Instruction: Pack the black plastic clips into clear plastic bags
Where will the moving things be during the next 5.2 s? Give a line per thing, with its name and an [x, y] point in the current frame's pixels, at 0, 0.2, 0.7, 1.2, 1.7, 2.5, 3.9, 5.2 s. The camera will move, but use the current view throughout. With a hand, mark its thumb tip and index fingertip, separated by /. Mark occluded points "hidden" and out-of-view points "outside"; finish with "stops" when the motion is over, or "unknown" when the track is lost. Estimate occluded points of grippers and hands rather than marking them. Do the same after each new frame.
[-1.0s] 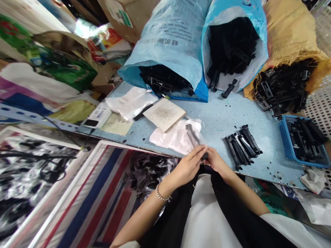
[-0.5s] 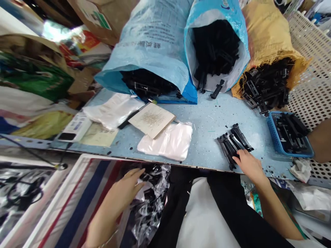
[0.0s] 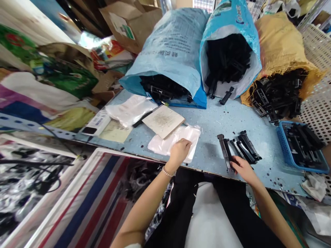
bunch of black plastic clips: [226, 152] [220, 141] [207, 127] [205, 126] [210, 126] [205, 125] hidden hidden
bunch of black plastic clips: [238, 150] [238, 150] [238, 150] [238, 150] [238, 150] [238, 150] [241, 154] [209, 160]
left hand: [191, 145]/[191, 148] [189, 143]/[185, 147] [189, 145]/[186, 144] [190, 145]/[186, 142] [189, 146]/[189, 147] [186, 145]/[184, 147] [176, 159]/[174, 158] [192, 151]/[200, 140]
right hand: [229, 162]/[229, 163] [220, 152]/[220, 154] [207, 136]/[207, 137] [206, 134]/[206, 136] [210, 135]/[209, 137] [204, 135]/[203, 136] [248, 161]/[249, 158] [212, 165]/[207, 170]

